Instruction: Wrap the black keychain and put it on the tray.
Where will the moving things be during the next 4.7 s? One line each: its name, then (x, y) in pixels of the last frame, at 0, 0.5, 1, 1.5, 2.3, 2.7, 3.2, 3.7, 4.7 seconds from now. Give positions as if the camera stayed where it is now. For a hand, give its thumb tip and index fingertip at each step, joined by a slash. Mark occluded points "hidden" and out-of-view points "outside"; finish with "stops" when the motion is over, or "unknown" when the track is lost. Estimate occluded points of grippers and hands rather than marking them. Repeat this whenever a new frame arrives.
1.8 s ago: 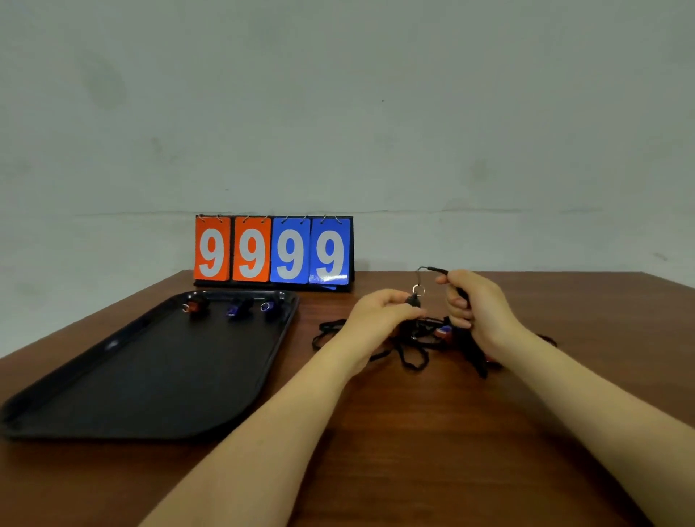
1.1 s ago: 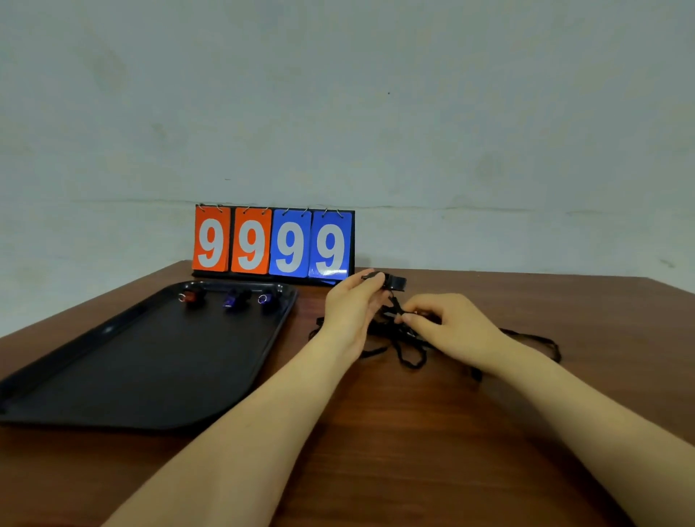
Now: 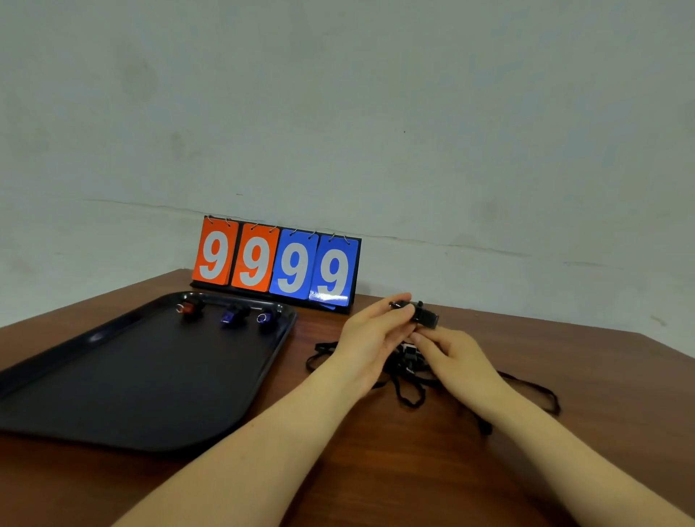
black whistle keychain with lanyard: (421, 315) (407, 327) (444, 326) (417, 313) (439, 319) (419, 312) (405, 327) (445, 335) (402, 318)
left hand: (411, 310)/(415, 297) (406, 316)/(409, 296) (432, 318)/(443, 305) (408, 307)/(411, 293) (429, 313)/(440, 300) (410, 307)/(413, 295) (406, 317)/(411, 300) (435, 323)/(447, 313) (398, 304)/(402, 289)
right hand: (412, 331)/(396, 342) (434, 309)/(431, 338) (443, 304)/(428, 323) (411, 328)/(414, 363) (450, 301)/(440, 322) (407, 341)/(397, 356) (428, 313)/(420, 337) (438, 313)/(416, 323) (418, 326)/(412, 347)

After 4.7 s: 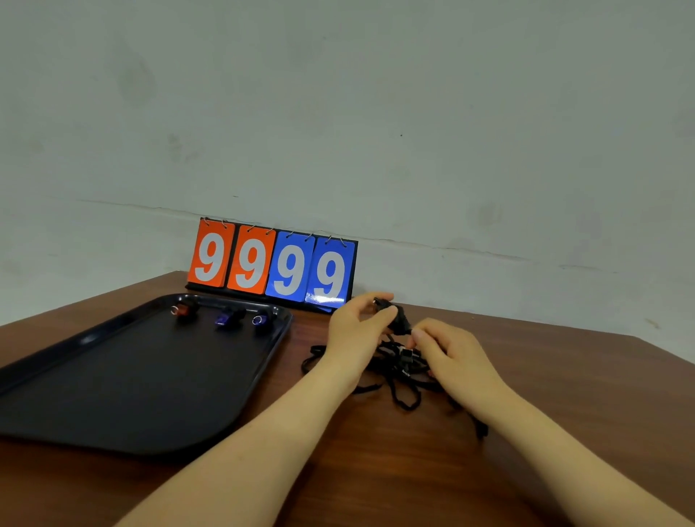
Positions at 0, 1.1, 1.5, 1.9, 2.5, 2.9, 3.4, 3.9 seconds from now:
black whistle keychain with lanyard: (397, 319) (419, 327) (422, 327) (395, 311) (412, 330) (423, 332) (407, 321) (407, 329)
left hand: (394, 305)/(398, 291) (408, 313)/(416, 305) (417, 313)/(432, 312) (392, 297)/(403, 303) (401, 318)/(407, 335) (414, 316)/(421, 334) (408, 306)/(417, 330) (405, 306)/(412, 328)
right hand: (414, 327)/(408, 349) (440, 312)/(427, 327) (431, 316)/(420, 320) (416, 328)/(398, 335) (426, 314)/(421, 325) (430, 313)/(420, 322) (424, 317)/(418, 325) (418, 329)/(416, 331)

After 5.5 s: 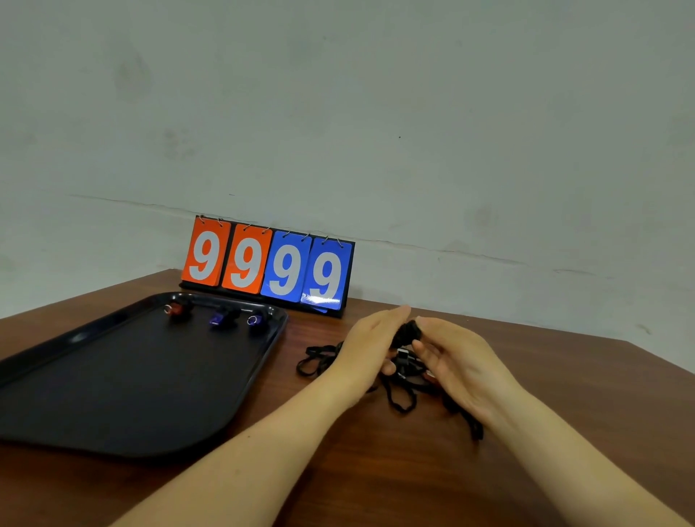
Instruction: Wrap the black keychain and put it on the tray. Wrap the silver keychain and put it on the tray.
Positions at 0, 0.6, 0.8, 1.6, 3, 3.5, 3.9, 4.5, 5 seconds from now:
black whistle keychain with lanyard: (406, 334) (408, 329) (408, 329) (407, 325) (402, 323) (415, 332) (250, 333) (142, 330) (128, 336)
left hand: (411, 308)/(419, 326) (408, 308)/(413, 325) (410, 309)/(412, 325) (410, 300)/(421, 324) (399, 304)/(426, 320) (350, 283)/(356, 279) (110, 287)/(120, 295) (31, 338)/(59, 334) (34, 338)/(61, 336)
right hand: (417, 320)/(402, 320) (418, 320)/(409, 323) (419, 323)/(409, 324) (420, 316)/(408, 318) (407, 318)/(398, 315) (420, 310)/(403, 296) (242, 310)/(239, 308) (131, 320)/(153, 311) (134, 318)/(147, 324)

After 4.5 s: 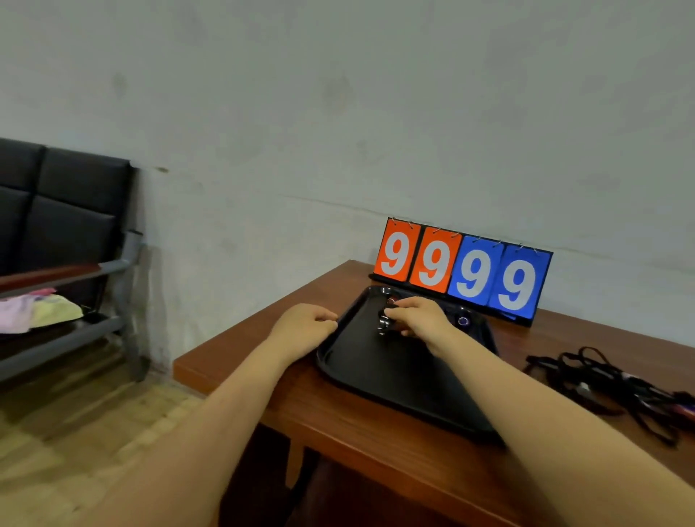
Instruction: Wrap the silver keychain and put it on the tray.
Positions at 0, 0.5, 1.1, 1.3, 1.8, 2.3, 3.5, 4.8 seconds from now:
silver-tipped whistle keychain with lanyard: (579, 390) (579, 390) (579, 390) (579, 390) (582, 374) (596, 328) (543, 318) (539, 315)
tangled bunch of colored whistle keychains: (646, 396) (646, 396) (646, 396) (646, 396) (646, 396) (646, 396) (646, 396) outside
left hand: (335, 319)/(342, 317) (334, 319)/(343, 318) (427, 336)/(424, 333) (555, 386)/(552, 382) (593, 376)/(578, 372) (604, 317)/(603, 324) (526, 307)/(524, 302) (536, 289)/(555, 305)
right hand: (384, 311)/(390, 304) (388, 311)/(388, 315) (546, 343)/(530, 345) (621, 371)/(604, 364) (627, 408)/(609, 388) (617, 385)/(604, 389) outside (668, 372)/(690, 407)

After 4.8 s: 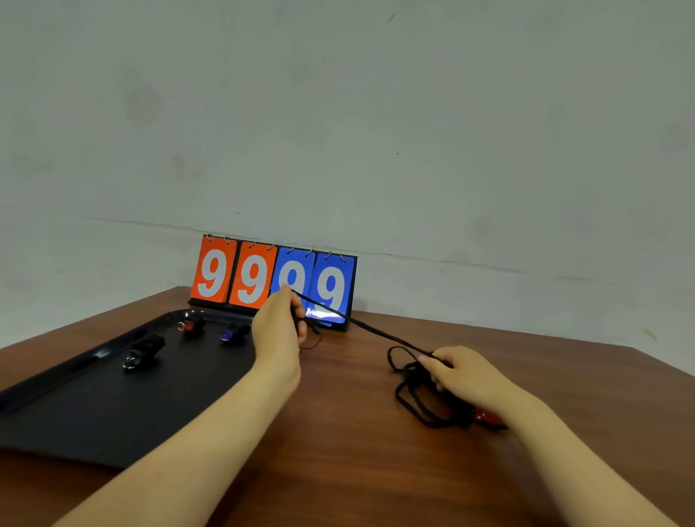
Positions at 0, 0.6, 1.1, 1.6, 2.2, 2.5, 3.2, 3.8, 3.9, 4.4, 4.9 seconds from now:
silver-tipped whistle keychain with lanyard: (299, 318) (325, 358) (349, 396) (333, 340) (334, 337) (324, 334) (357, 356) (337, 318) (352, 312) (353, 326) (367, 355)
tangled bunch of colored whistle keychains: (451, 402) (448, 415) (438, 421) (438, 419) (430, 418) (428, 419) (441, 425) (436, 432) stops
left hand: (290, 291)/(300, 305) (326, 321)/(337, 323) (381, 333)/(397, 358) (334, 313)/(352, 324) (337, 305)/(351, 315) (325, 301)/(336, 309) (369, 323)/(378, 345) (338, 295)/(346, 283) (351, 292)/(361, 282) (361, 313)/(354, 315) (378, 338)/(386, 336)
right hand: (418, 354)/(433, 383) (440, 296)/(429, 316) (400, 336)/(396, 363) (398, 333)/(388, 350) (371, 343)/(368, 337) (379, 342)/(370, 370) (406, 318)/(391, 311) (426, 329)/(434, 316) (377, 352)/(373, 328) (418, 316)/(421, 339) (423, 317)/(406, 324)

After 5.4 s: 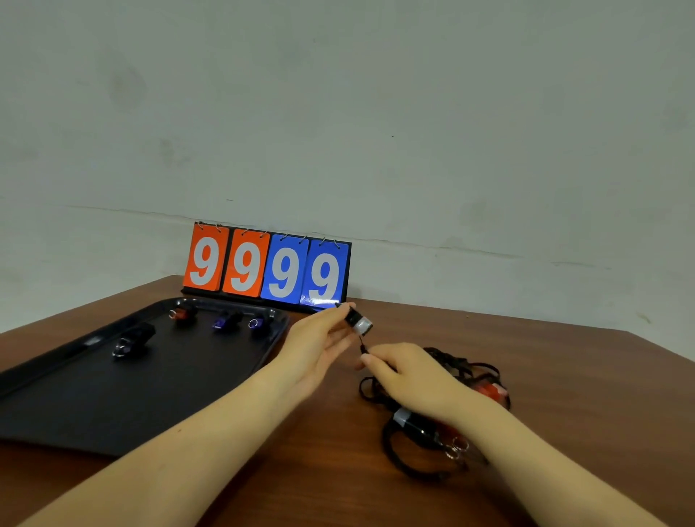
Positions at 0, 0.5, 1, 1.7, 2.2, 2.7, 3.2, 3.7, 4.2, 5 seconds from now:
silver-tipped whistle keychain with lanyard: (356, 319) (361, 331) (379, 317) (399, 335) (376, 307) (369, 326) (381, 313) (365, 327) (392, 336) (361, 316)
left hand: (349, 308)/(354, 304) (359, 318)/(364, 311) (364, 310)/(372, 305) (386, 321)/(395, 313) (358, 302)/(366, 293) (365, 312)/(368, 300) (362, 306)/(374, 298) (360, 317)/(365, 304) (381, 321)/(391, 313) (347, 307)/(352, 297)
right hand: (360, 351)/(365, 372) (372, 331)/(365, 348) (372, 332)/(361, 347) (415, 298)/(407, 327) (373, 330)/(368, 358) (393, 312)/(379, 330) (383, 322)/(378, 342) (363, 339)/(353, 364) (408, 304)/(405, 327) (367, 338)/(358, 359)

